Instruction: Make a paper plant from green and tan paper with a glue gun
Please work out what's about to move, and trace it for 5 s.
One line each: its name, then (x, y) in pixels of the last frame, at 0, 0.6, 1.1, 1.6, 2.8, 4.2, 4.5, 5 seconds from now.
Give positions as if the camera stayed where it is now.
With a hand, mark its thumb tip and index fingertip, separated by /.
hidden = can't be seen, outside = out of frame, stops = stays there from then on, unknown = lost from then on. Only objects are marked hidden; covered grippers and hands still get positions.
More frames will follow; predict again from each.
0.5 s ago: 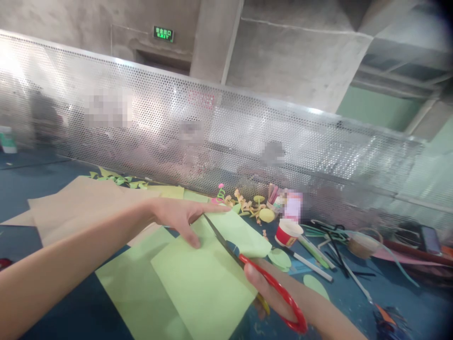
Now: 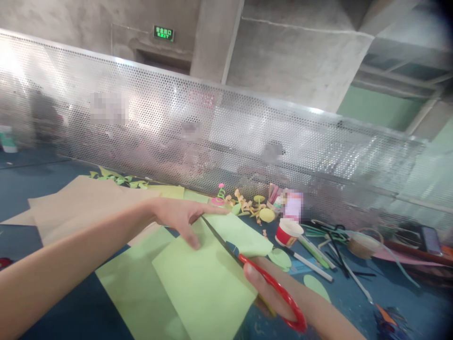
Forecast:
red and yellow handled scissors: (250, 266) (249, 264) (249, 266) (248, 266) (282, 266) stops
light green paper sheet: (205, 280) (204, 281) (205, 283) (204, 285) (200, 291) (250, 254) (241, 274) (218, 305)
light green paper offcut strip: (239, 232) (235, 233) (235, 235) (235, 235) (235, 256) (219, 225) stops
left hand: (198, 252)/(233, 213) (195, 252)/(230, 215) (196, 255)/(231, 217) (195, 256)/(232, 217) (205, 260)/(231, 232) (237, 253)/(253, 219) (242, 249)/(240, 254) (231, 251)/(225, 263)
right hand: (241, 266)/(239, 286) (239, 263)/(236, 281) (237, 261)/(243, 296) (233, 261)/(239, 288) (279, 262)/(291, 267) (245, 254)/(242, 245) (252, 242)/(235, 250) (236, 253)/(234, 249)

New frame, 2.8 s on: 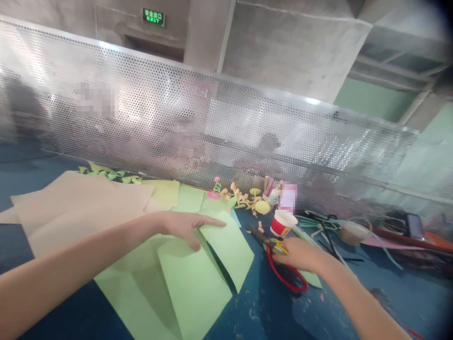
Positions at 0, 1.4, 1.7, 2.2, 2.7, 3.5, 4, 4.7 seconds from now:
light green paper sheet: (193, 283) (244, 246) (235, 265) (212, 296) (213, 303) (208, 315) (206, 310) (206, 311)
light green paper offcut strip: (229, 247) (213, 218) stops
left hand: (198, 253)/(225, 224) (231, 245)/(246, 210) (236, 241)/(234, 245) (226, 243)/(219, 254) (224, 252)/(223, 252) (226, 255)/(225, 256) (222, 252)/(223, 257) (223, 252)/(221, 259)
right hand: (273, 251)/(285, 256) (239, 245)/(236, 237) (245, 233)/(229, 242) (231, 245)/(229, 241) (230, 249)/(227, 246) (226, 253)/(228, 254) (226, 253)/(227, 254) (225, 256)/(224, 255)

